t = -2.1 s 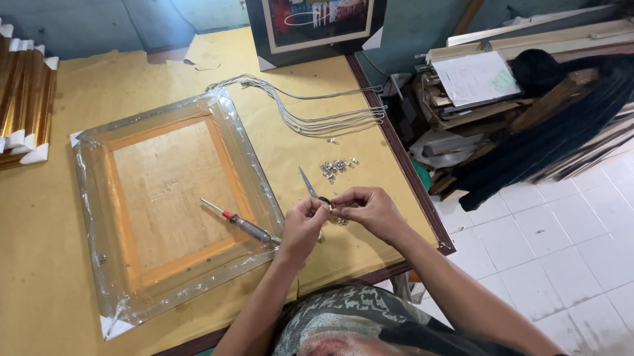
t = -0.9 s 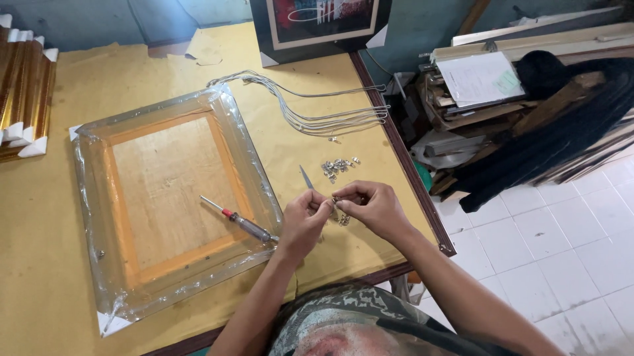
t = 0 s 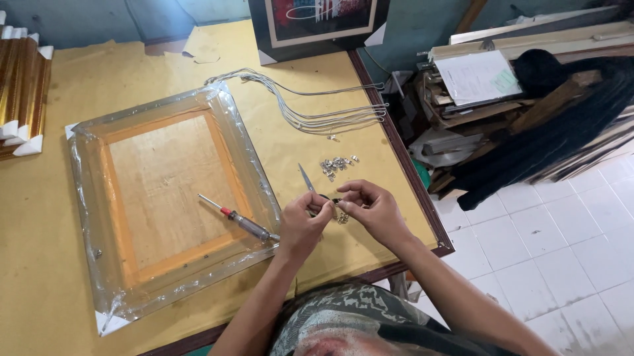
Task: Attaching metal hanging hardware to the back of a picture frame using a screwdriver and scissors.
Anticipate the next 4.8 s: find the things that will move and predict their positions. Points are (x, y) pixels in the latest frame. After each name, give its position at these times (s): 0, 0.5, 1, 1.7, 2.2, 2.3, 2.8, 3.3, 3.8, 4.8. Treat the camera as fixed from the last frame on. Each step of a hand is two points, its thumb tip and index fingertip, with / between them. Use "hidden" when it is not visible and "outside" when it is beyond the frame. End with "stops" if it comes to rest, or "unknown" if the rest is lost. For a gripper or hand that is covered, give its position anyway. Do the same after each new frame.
small metal hanger clip: (333, 202) (333, 203) (328, 204) (329, 207) (330, 206) (331, 206) (329, 206) (327, 206) (327, 206) (308, 202)
left hand: (333, 206)/(333, 207) (334, 207)/(331, 209) (327, 209)/(326, 210) (328, 211)/(330, 213) (329, 212)/(331, 212) (330, 211)/(332, 212) (329, 211)/(330, 212) (326, 212)/(328, 213) (330, 212)/(329, 212) (309, 204)/(311, 206)
right hand: (340, 205)/(340, 188) (343, 208)/(338, 198) (359, 200)/(355, 195) (345, 222)/(344, 217) (351, 212)/(349, 208) (346, 220)/(344, 215) (345, 221)/(350, 216) (346, 216)/(349, 219) (340, 220)/(345, 223) (334, 224)/(329, 217)

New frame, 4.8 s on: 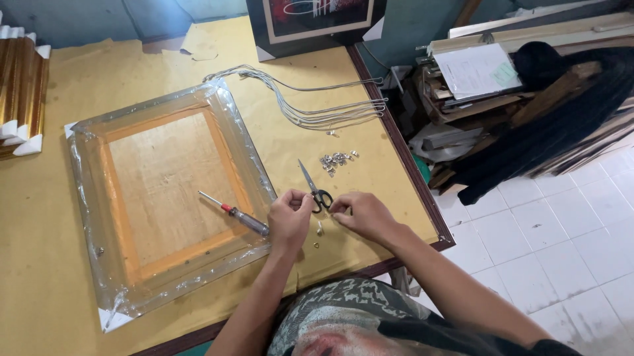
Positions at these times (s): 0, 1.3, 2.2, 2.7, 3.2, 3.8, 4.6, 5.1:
small metal hanger clip: (310, 196) (312, 211) (322, 207) (325, 203) (331, 204) stops
left hand: (310, 198)/(313, 200) (314, 215)/(317, 216) (322, 209)/(324, 210) (324, 207)/(324, 208) (331, 206)/(331, 207) (335, 205)/(332, 207) (337, 208)/(331, 204) (330, 208)/(330, 206)
right hand: (336, 217)/(331, 211) (321, 239)/(326, 241) (338, 205)/(335, 197) (336, 202)/(330, 189) (339, 205)/(329, 199) (335, 207)/(333, 207) (333, 202)/(336, 209) (334, 205)/(337, 212)

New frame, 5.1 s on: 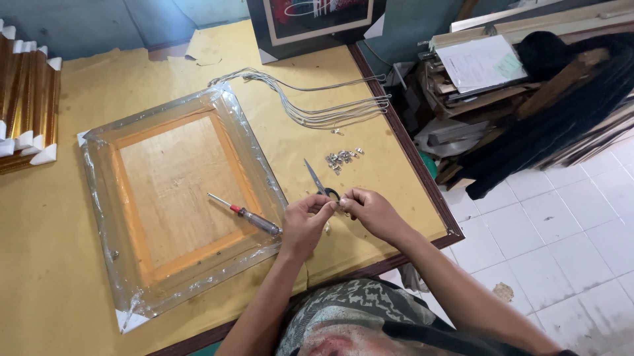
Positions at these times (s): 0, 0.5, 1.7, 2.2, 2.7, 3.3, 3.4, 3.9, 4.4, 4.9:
small metal hanger clip: (337, 203) (349, 208) (362, 223) (281, 242) (206, 244) (197, 224) (194, 221) (201, 228) (204, 227) (198, 226)
left hand: (336, 206)/(336, 204) (352, 209)/(349, 204) (363, 224)/(360, 220) (280, 247)/(278, 243) (205, 248)/(205, 242) (196, 229)/(196, 225) (192, 228)/(193, 224) (194, 231)/(196, 225) (192, 233)/(195, 226) (186, 232)/(188, 225)
right hand: (340, 203)/(343, 209) (352, 210)/(354, 219) (399, 196)/(396, 194) (313, 205)/(311, 217) (263, 218)/(268, 226) (204, 224)/(209, 219) (199, 225)/(202, 218) (208, 230)/(206, 223) (214, 227)/(212, 220) (208, 226)/(207, 222)

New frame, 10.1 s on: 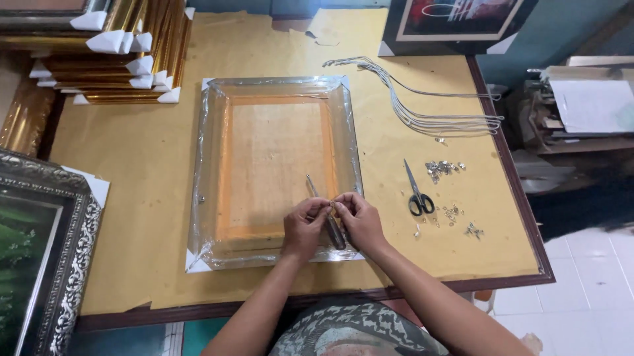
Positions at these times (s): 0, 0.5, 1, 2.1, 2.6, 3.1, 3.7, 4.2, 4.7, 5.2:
right hand: (339, 202)/(337, 200) (338, 204)/(337, 202) (335, 207)/(334, 203) (337, 203)/(333, 206) (335, 203)/(331, 208) (332, 209)/(331, 204) (330, 211)/(330, 207) (330, 213)/(330, 206) (332, 210)/(332, 206) (334, 206)/(331, 208)

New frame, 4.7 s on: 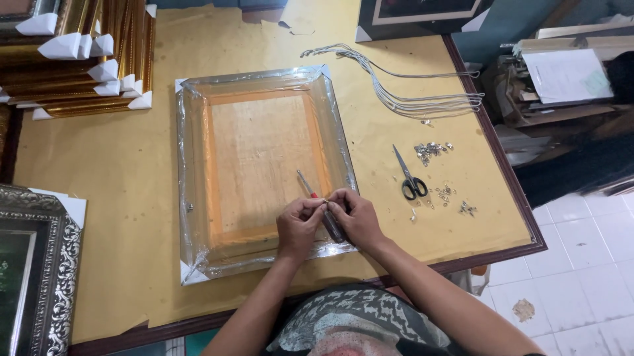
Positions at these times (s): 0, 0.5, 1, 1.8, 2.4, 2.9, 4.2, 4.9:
screwdriver with clear handle and red collar: (326, 217) (326, 217) (326, 217) (318, 206) (231, 182) (300, 184) (399, 185) (392, 190)
small metal hanger clip: (326, 202) (327, 202) (327, 202) (299, 201) (293, 215) (293, 210) (348, 182) (345, 182)
left hand: (326, 205)/(324, 198) (328, 209)/(326, 201) (329, 208)/(326, 202) (298, 205)/(297, 201) (290, 214)/(285, 201) (296, 212)/(293, 207) (344, 185)/(347, 179) (343, 183)/(344, 178)
right hand: (330, 203)/(329, 199) (331, 200)/(328, 201) (332, 197)/(329, 203) (320, 229)/(319, 202) (234, 184)/(225, 179) (303, 182)/(297, 179) (410, 197)/(405, 180) (402, 202)/(396, 184)

